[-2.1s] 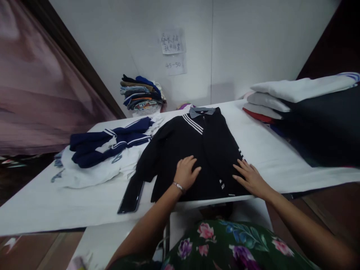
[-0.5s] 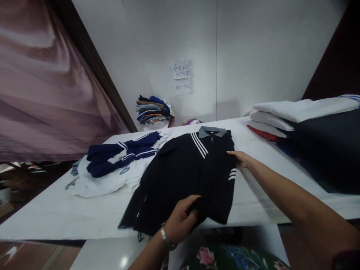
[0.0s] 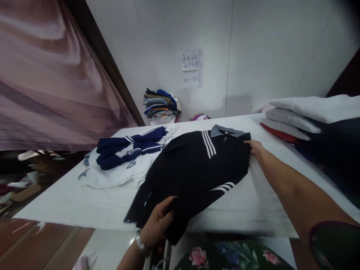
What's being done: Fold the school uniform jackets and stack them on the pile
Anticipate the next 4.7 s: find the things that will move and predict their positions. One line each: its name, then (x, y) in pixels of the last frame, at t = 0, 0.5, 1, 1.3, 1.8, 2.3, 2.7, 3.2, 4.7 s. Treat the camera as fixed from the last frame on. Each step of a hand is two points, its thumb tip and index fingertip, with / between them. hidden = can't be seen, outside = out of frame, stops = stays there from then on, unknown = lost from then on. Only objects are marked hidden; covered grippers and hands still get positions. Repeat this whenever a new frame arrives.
black uniform jacket with white stripes and grey collar: (191, 171) (230, 178) (232, 183) (229, 184) (213, 169) (213, 171) (209, 170) (214, 179) (209, 178)
left hand: (179, 209)/(185, 202) (207, 204)/(210, 201) (205, 209)/(211, 206) (203, 210)/(212, 207) (170, 183)/(180, 177) (169, 187)/(178, 180) (169, 184)/(174, 177) (164, 191)/(167, 186) (155, 201)/(167, 191)
right hand: (244, 138)/(242, 140) (316, 168)/(317, 163) (204, 165)/(193, 153) (202, 161)/(199, 160) (198, 141)/(195, 137) (289, 151)/(289, 150) (302, 163)/(303, 163) (326, 190)/(326, 180) (177, 131)/(179, 131)

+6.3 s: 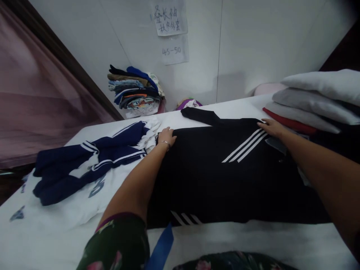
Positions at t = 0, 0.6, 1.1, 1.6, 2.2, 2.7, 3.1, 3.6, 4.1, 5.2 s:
black uniform jacket with white stripes and grey collar: (225, 173) (223, 171) (219, 173) (215, 165) (220, 174) (221, 172) (224, 173) (227, 168) (225, 172) (228, 167)
left hand: (175, 137)/(174, 131) (171, 182)/(170, 173) (158, 172)/(158, 171) (160, 168)/(160, 168) (175, 203)/(174, 189) (171, 207)/(170, 194) (173, 186)/(171, 177) (175, 187)/(169, 174) unknown
right hand: (257, 124)/(260, 121) (301, 178)/(291, 171) (317, 198)/(305, 189) unknown

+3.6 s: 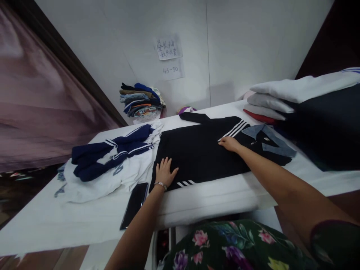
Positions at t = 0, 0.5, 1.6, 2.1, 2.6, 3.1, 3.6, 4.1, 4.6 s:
black uniform jacket with white stripes and grey collar: (214, 151) (210, 150) (214, 149) (207, 154) (204, 151) stops
right hand: (219, 143)/(220, 146) (210, 158)/(206, 149) (211, 165)/(208, 156) (213, 159)/(210, 152) (278, 147)/(281, 142) (281, 154)/(280, 157) (278, 151)/(277, 150) (288, 153)/(280, 152) (290, 154)/(283, 152)

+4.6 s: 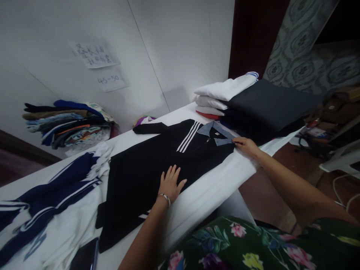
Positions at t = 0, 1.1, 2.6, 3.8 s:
right hand: (236, 144)/(231, 143) (230, 141)/(228, 141) (215, 146)/(220, 148) (215, 143)/(218, 145)

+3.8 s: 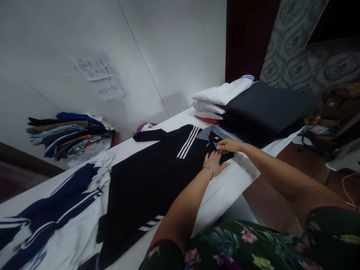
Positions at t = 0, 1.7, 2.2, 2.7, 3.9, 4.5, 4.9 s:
black uniform jacket with white stripes and grey collar: (166, 171) (177, 168) (181, 171) (180, 176) (184, 179) (189, 178) (183, 177)
left hand: (230, 163)/(222, 154) (121, 250)/(127, 223) (115, 264)/(127, 233) (129, 247)/(129, 220) (139, 166)/(133, 165) unknown

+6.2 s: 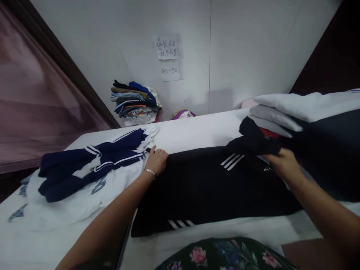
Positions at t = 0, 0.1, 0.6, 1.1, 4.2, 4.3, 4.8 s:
black uniform jacket with white stripes and grey collar: (219, 187) (217, 192) (212, 186) (206, 186) (223, 185) stops
left hand: (165, 160)/(168, 159) (165, 170)/(169, 171) (163, 178)/(168, 176) (163, 178)/(168, 174) (166, 173)/(165, 167) (167, 173)/(166, 167) (155, 181)/(161, 178)
right hand: (260, 155)/(260, 153) (265, 173)/(265, 172) (270, 190)/(260, 189) (287, 196)/(283, 200) (261, 140)/(260, 138) (261, 140)/(260, 138) (272, 209)/(259, 182)

